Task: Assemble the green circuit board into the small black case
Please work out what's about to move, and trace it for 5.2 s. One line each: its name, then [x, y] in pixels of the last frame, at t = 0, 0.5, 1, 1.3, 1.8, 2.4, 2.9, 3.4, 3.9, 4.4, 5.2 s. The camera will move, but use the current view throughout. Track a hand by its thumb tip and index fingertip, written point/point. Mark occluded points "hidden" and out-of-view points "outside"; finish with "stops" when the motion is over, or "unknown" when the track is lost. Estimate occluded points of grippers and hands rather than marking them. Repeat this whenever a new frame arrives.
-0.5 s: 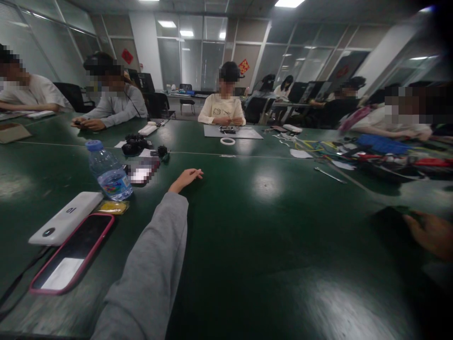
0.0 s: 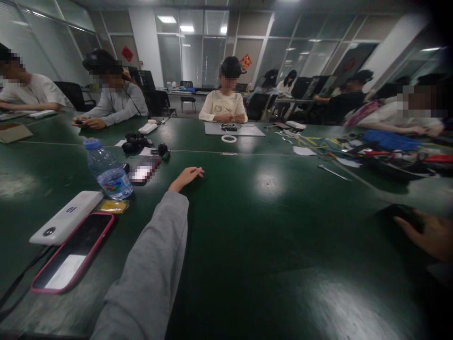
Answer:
green circuit board: hidden hidden [210, 186] [211, 184] [211, 184] [215, 178] [214, 180] [215, 181] [214, 181] [214, 180] [212, 183]

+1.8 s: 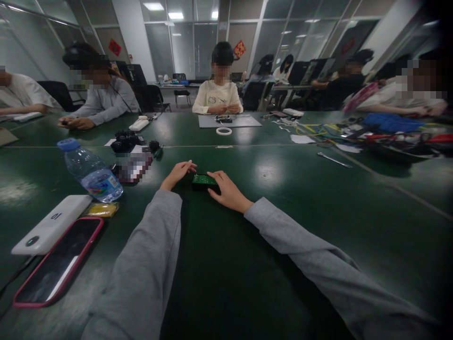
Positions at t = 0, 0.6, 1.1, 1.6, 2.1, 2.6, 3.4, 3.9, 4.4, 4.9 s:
green circuit board: [205, 179] [209, 174] [207, 176] [209, 176] [208, 176] [206, 175] [205, 179] [209, 183] [213, 183] [212, 177]
small black case: [205, 183] [210, 177] [208, 179] [209, 180] [208, 179] [206, 178] [205, 182] [209, 186] [214, 187] [213, 184]
left hand: [192, 161]/[196, 167] [193, 167]/[196, 174] [191, 167]/[192, 167] [184, 162]/[189, 170] [190, 166]/[194, 166] [193, 171]/[191, 163] [191, 168]/[194, 165] stops
right hand: [210, 190]/[207, 173] [219, 180]/[227, 166] [213, 185]/[217, 170] [247, 169]/[252, 161] [229, 179]/[225, 169] [213, 191]/[216, 168] [218, 184]/[214, 177] [221, 179]/[220, 174] [215, 175]/[210, 172] [205, 175]/[211, 173]

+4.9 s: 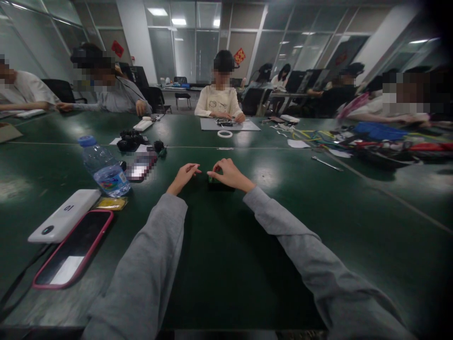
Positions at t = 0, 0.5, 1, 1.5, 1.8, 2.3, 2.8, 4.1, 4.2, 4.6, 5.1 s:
green circuit board: [215, 176] [206, 175] [203, 175] [208, 177] [211, 187] [213, 187] [213, 187] [213, 187] [213, 187] [214, 185] [213, 180]
small black case: [217, 182] [206, 178] [203, 178] [208, 181] [211, 192] [214, 192] [214, 191] [213, 192] [214, 191] [215, 190] [213, 185]
right hand: [209, 174]/[214, 172] [218, 179]/[213, 180] [207, 174]/[218, 171] [217, 175]/[221, 173] [211, 176]/[210, 175] [210, 177]/[210, 176] [209, 177]/[209, 176] [218, 166]/[211, 170] stops

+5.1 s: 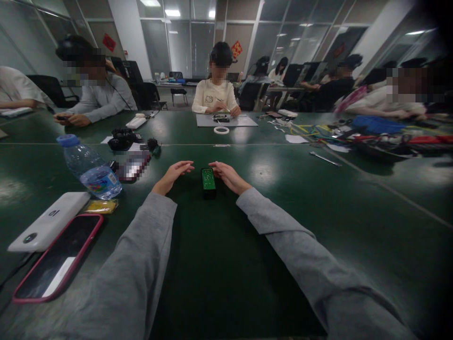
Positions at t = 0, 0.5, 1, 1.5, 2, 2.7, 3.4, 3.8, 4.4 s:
right hand: [216, 163]/[210, 165] [214, 164]/[209, 166] [211, 168]/[208, 167] [208, 175]/[206, 171] [207, 175]/[204, 172] [206, 180]/[200, 176] stops

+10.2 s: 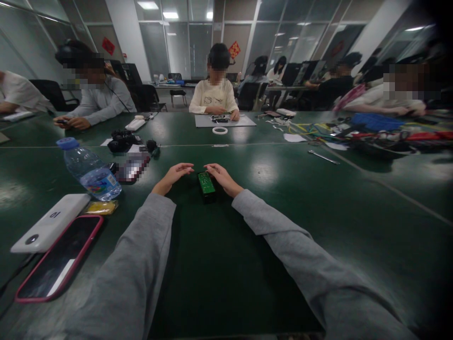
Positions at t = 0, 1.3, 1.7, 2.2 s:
left hand: [191, 169]/[193, 166] [200, 188]/[207, 170] [202, 180]/[202, 170] [199, 172]/[197, 167]
right hand: [207, 167]/[205, 167] [223, 159]/[215, 164] [208, 185]/[211, 173] [211, 187]/[211, 174]

